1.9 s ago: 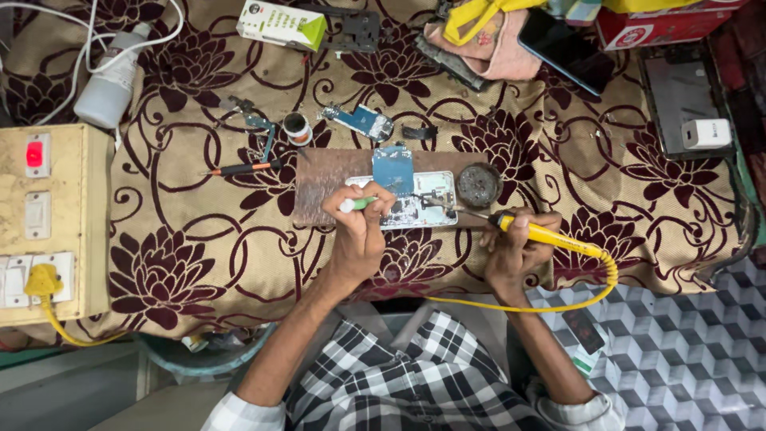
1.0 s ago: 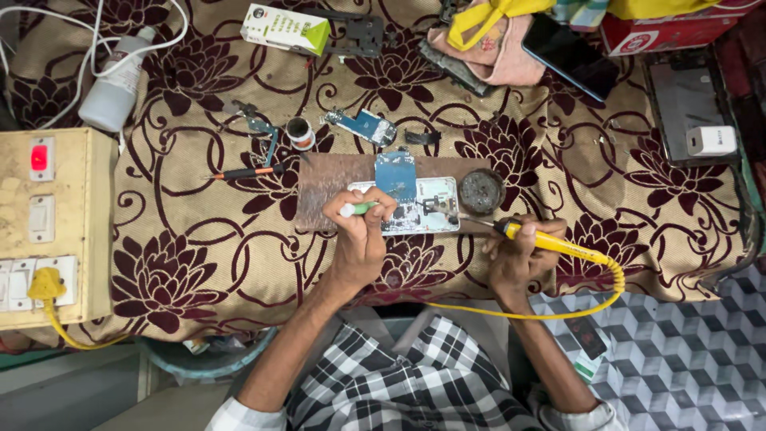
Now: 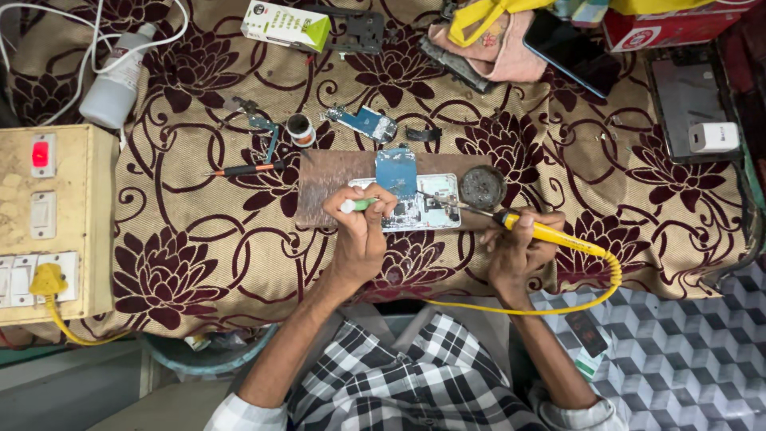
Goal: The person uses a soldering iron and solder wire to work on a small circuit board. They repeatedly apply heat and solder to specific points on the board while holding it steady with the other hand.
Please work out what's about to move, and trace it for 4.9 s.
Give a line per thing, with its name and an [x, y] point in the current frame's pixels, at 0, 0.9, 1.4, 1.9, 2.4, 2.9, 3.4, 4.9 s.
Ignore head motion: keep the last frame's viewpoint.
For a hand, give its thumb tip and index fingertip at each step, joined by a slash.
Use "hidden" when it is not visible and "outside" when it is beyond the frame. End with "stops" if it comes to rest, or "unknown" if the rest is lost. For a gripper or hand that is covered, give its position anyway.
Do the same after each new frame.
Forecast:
green screwdriver with white cap: [358, 205] [356, 205] [359, 205] [340, 201] [343, 200] [345, 211] [342, 183] [350, 203]
left hand: [377, 202]/[365, 199] [376, 201]/[362, 197] [379, 204]/[364, 198] [355, 198]/[348, 190] [363, 199]/[352, 190] [365, 207]/[354, 202] [358, 181]/[351, 166] [368, 201]/[356, 198]

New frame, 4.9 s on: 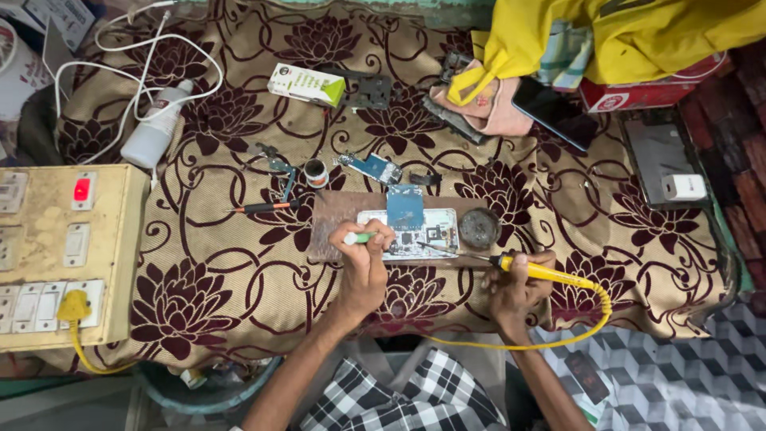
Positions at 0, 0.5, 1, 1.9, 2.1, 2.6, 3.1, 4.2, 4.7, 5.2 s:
yellow soldering iron: [531, 269] [528, 267] [521, 264] [508, 194] [522, 218] [528, 261] [527, 258] [516, 263] [527, 261] [518, 263]
green screwdriver with white cap: [361, 237] [362, 238] [368, 243] [371, 241] [372, 242] [362, 242] [345, 236] [349, 238] stops
left hand: [378, 235]/[367, 232] [378, 236]/[368, 234] [383, 239]/[374, 239] [383, 240]/[374, 240] [383, 241]/[374, 240] [381, 235]/[369, 238] [361, 232]/[353, 229] [370, 232]/[360, 232] stops
right hand: [523, 256]/[529, 260] [519, 255]/[522, 258] [506, 251]/[515, 253] [477, 191]/[483, 211] [507, 206]/[503, 221] [507, 247]/[508, 255] [515, 244]/[516, 252] [498, 250]/[499, 255] [517, 250]/[514, 256] [508, 253]/[508, 256]

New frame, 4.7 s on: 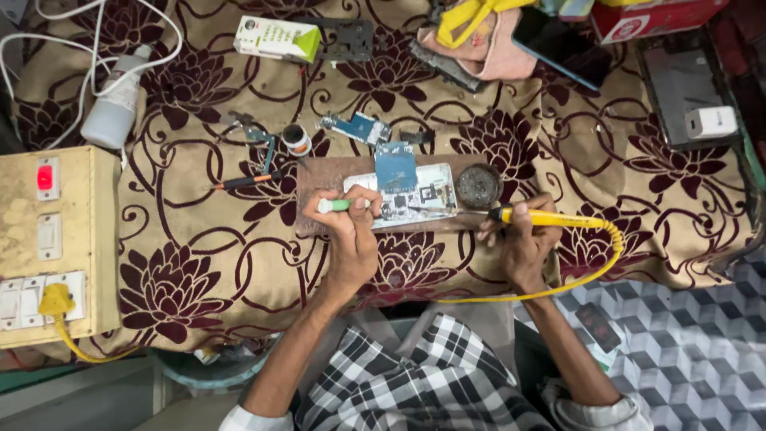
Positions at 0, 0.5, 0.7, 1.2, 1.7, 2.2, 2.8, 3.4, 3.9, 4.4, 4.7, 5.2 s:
yellow soldering iron: [533, 217] [523, 220] [540, 207] [551, 208] [542, 215] [540, 213] [541, 213] [540, 210] [546, 217] [540, 216] stops
green screwdriver with white cap: [339, 205] [342, 204] [339, 208] [341, 211] [341, 208] [342, 206] [347, 206] [333, 199] [364, 191] [367, 204] stops
left hand: [359, 199]/[348, 199] [364, 197]/[351, 197] [361, 202]/[349, 203] [360, 204]/[348, 203] [359, 202]/[349, 200] [360, 201]/[350, 198] [363, 203]/[353, 197] [346, 199]/[338, 180] [369, 191]/[375, 179] [379, 206]/[372, 192] stops
right hand: [522, 206]/[519, 212] [512, 209]/[512, 213] [535, 197]/[522, 201] [549, 199]/[534, 201] [532, 198]/[525, 209] [528, 199]/[522, 208] [531, 197]/[523, 206] [542, 207]/[528, 198] [542, 203]/[526, 209] [532, 199]/[525, 210] stops

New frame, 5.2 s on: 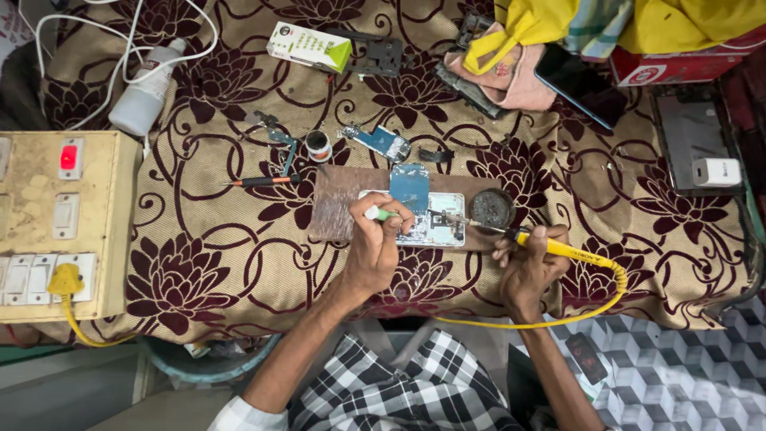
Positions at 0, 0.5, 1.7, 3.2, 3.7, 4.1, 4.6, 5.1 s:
right hand: [541, 229]/[533, 238] [541, 228]/[534, 236] [539, 226]/[529, 233] [536, 223]/[534, 235] [543, 227]/[533, 238] [540, 224]/[533, 235] [535, 224]/[525, 235] [560, 230]/[548, 233]

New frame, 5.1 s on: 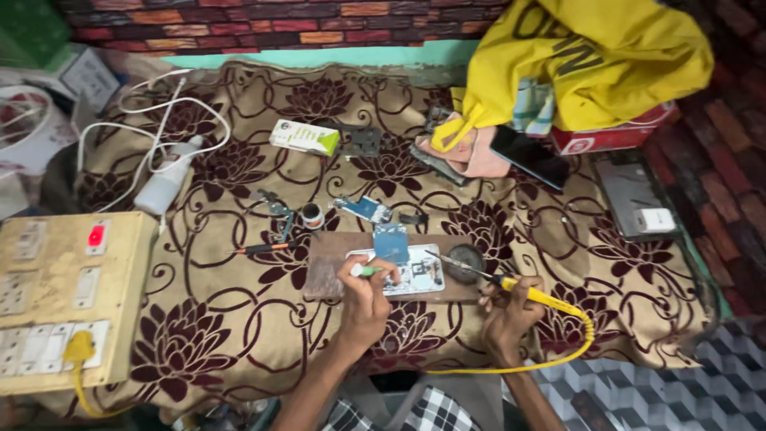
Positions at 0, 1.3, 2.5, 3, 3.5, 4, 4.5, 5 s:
yellow soldering iron: [529, 292] [518, 291] [515, 289] [503, 276] [502, 291] [525, 296] [517, 295] [517, 298]
green screwdriver with white cap: [366, 271] [347, 269] stops
left hand: [381, 274]/[369, 267] [357, 266]/[354, 267] [360, 267]/[352, 267] [361, 266]/[356, 268] [360, 264]/[352, 265] [364, 266]/[356, 266] [365, 266]/[357, 257] [365, 265]/[358, 257]
right hand: [526, 280]/[518, 284] [511, 277]/[504, 286] [503, 273]/[500, 285] [483, 262]/[484, 276] [484, 275]/[484, 289] [520, 282]/[515, 288] [509, 286]/[502, 284] [510, 282]/[503, 293]

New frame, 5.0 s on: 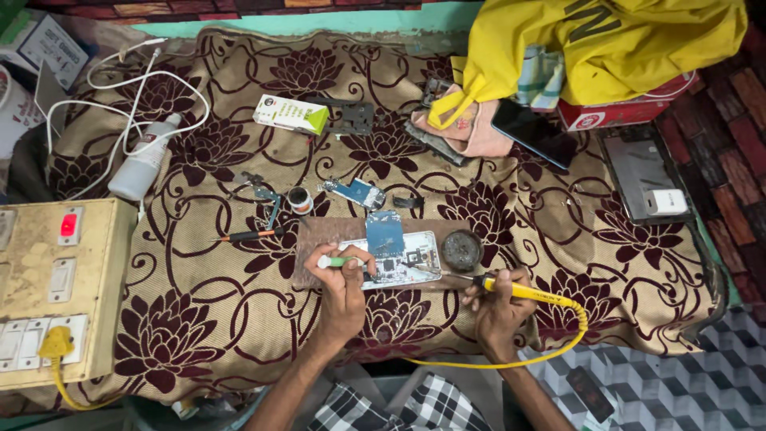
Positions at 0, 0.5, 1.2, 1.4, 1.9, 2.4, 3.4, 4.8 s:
left hand: [351, 258]/[344, 249] [351, 260]/[344, 251] [352, 258]/[345, 247] [348, 254]/[338, 233] [343, 256]/[342, 233] [340, 252]/[337, 229] [347, 249]/[332, 216] [348, 251]/[337, 225]

